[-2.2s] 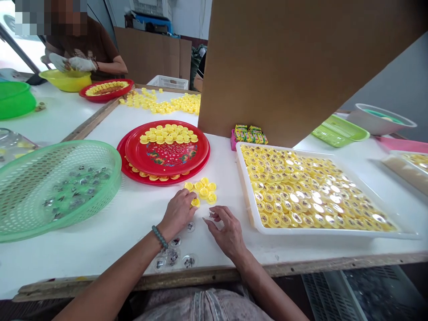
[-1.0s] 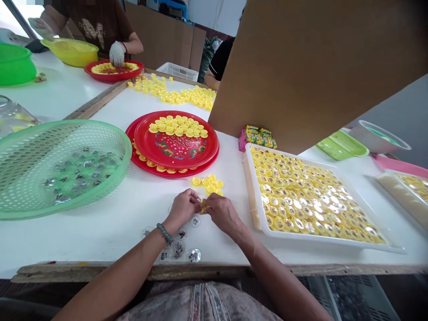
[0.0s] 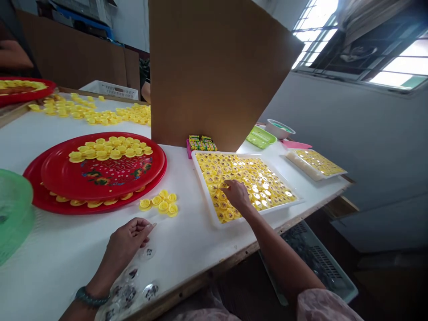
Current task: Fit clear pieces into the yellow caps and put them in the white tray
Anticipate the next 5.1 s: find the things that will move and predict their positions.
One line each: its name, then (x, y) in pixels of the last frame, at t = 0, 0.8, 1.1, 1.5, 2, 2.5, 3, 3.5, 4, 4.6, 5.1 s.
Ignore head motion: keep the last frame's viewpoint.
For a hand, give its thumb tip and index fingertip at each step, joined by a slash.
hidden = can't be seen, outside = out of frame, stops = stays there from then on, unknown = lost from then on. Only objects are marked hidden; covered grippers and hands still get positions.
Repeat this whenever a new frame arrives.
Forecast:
yellow cap: (173, 210) (173, 210) (173, 210) (173, 210) (173, 208) (171, 213) (171, 220) (168, 221) (168, 225) (168, 226) (169, 230)
clear printed disc: (148, 252) (156, 235) (163, 232) (172, 227) (176, 209) (171, 212) (171, 219) (168, 221) (168, 224) (168, 225) (169, 229)
left hand: (156, 224)/(149, 226) (152, 225)/(155, 227) (161, 231)/(160, 229) (168, 226)/(168, 229) (165, 214)/(166, 217) (168, 217)/(168, 214) (173, 219)/(170, 217) (173, 220)/(168, 219) (172, 221)/(169, 223) (172, 223)/(164, 225) (172, 223)/(164, 228)
right hand: (224, 187)/(225, 182) (162, 238)/(157, 243) (167, 229)/(163, 229) (168, 234)/(165, 221) (174, 211)/(176, 211) (175, 211)/(173, 215) (174, 223)/(169, 218) (170, 227)/(167, 221) (168, 230)/(166, 223) (169, 232)/(167, 221) (169, 232)/(165, 225)

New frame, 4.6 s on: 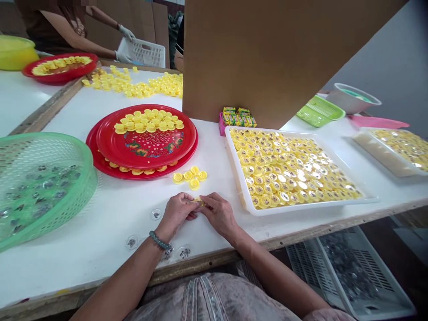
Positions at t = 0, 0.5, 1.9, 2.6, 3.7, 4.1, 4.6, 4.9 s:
yellow cap: (198, 202) (199, 206) (270, 168) hidden hidden hidden hidden hidden
clear printed disc: (198, 201) (200, 205) (269, 167) hidden hidden hidden hidden hidden
yellow cap: (178, 177) (178, 177) (178, 177) (179, 190) (179, 195) stops
left hand: (203, 200)/(194, 200) (203, 201)/(195, 203) (179, 186)/(177, 184) (179, 193)/(179, 186) (191, 211)/(190, 209) (190, 207)/(187, 207) (188, 205)/(187, 204) (190, 208)/(189, 204)
right hand: (200, 208)/(197, 197) (199, 207)/(196, 201) (270, 169)/(270, 163) (179, 249)/(171, 241) (191, 216)/(190, 208) (193, 211)/(196, 209) (191, 211)/(190, 198) (190, 213)/(191, 205)

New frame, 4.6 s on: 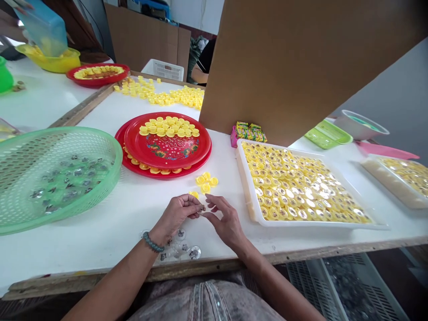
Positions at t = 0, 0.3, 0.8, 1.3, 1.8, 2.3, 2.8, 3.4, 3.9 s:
yellow cap: (194, 194) (194, 194) (194, 194) (191, 194) (191, 199) (191, 202) (201, 206) (288, 181) hidden
clear printed disc: (204, 210) (205, 209) (200, 208) (194, 193) (192, 199) (191, 201) (201, 205) (287, 180) hidden
left hand: (204, 205)/(200, 204) (205, 209)/(202, 205) (202, 209)/(198, 200) (187, 192)/(191, 191) (187, 197)/(191, 196) (195, 198)/(190, 196) (195, 199)/(191, 191) (197, 200)/(193, 195) (192, 190)/(190, 189)
right hand: (205, 212)/(204, 200) (203, 215)/(204, 206) (200, 218)/(196, 207) (193, 197)/(195, 195) (192, 202)/(191, 199) (189, 205)/(193, 203) (200, 209)/(202, 204) (291, 185)/(286, 174) (186, 241)/(179, 233)

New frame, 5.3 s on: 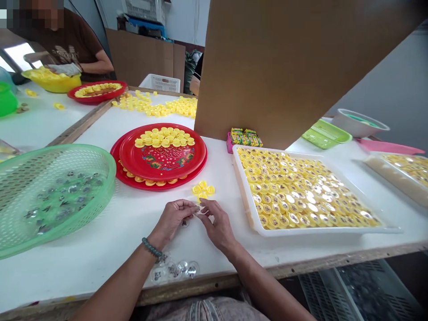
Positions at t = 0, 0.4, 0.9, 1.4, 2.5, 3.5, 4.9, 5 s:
yellow cap: (203, 196) (203, 196) (202, 198) (189, 207) (198, 216) (196, 227) hidden hidden
clear printed disc: (199, 211) (204, 216) (211, 209) (204, 216) (196, 214) (197, 226) hidden hidden
left hand: (198, 208)/(196, 208) (202, 210)/(200, 203) (195, 197)/(202, 190) (188, 214)/(191, 201) (192, 219)/(198, 208) (198, 220)/(195, 211) (189, 205)/(184, 204) (189, 204)/(184, 203)
right hand: (200, 215)/(198, 205) (202, 220)/(202, 212) (210, 215)/(211, 206) (203, 221)/(203, 212) (203, 219)/(195, 215) (195, 230)/(194, 226) unknown

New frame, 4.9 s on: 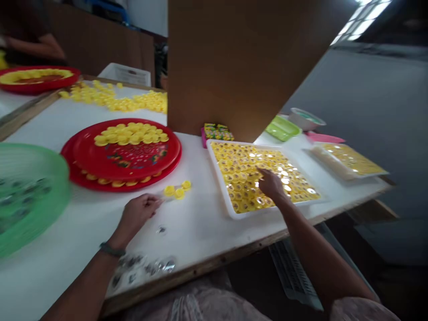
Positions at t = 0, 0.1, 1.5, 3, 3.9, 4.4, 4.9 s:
yellow cap: (169, 191) (169, 191) (169, 191) (169, 191) (169, 197) (171, 206) (170, 210)
clear printed disc: (162, 230) (162, 230) (170, 200) (173, 199) (180, 201) (170, 204) (166, 209)
left hand: (164, 202)/(159, 202) (163, 201)/(159, 201) (170, 201)/(167, 197) (172, 201)/(166, 193) (162, 199)/(173, 196) (166, 212)/(172, 203) (167, 212)/(172, 206)

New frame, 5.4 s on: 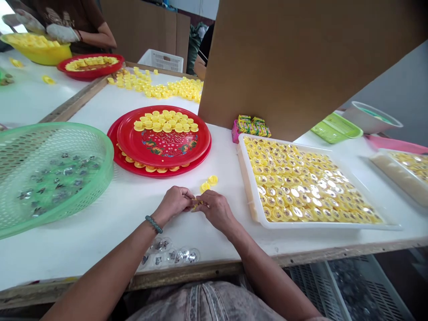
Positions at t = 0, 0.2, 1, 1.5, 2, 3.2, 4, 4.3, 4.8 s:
yellow cap: (196, 205) (196, 206) (228, 202) (310, 181) hidden hidden hidden hidden hidden
clear printed disc: (196, 203) (196, 205) (230, 201) (311, 180) hidden hidden hidden hidden hidden
left hand: (199, 203)/(196, 202) (199, 203)/(195, 202) (194, 199)/(189, 198) (194, 199)/(188, 197) (199, 197)/(194, 199) (195, 193)/(194, 190) (198, 192)/(197, 189) (200, 196)/(200, 190) (196, 196)/(194, 188)
right hand: (197, 205)/(194, 203) (198, 207)/(195, 198) (230, 207)/(230, 196) (307, 181)/(308, 176) (234, 215)/(227, 206) (200, 198)/(196, 192) (201, 193)/(200, 193) (202, 194)/(202, 196) (199, 201)/(196, 191)

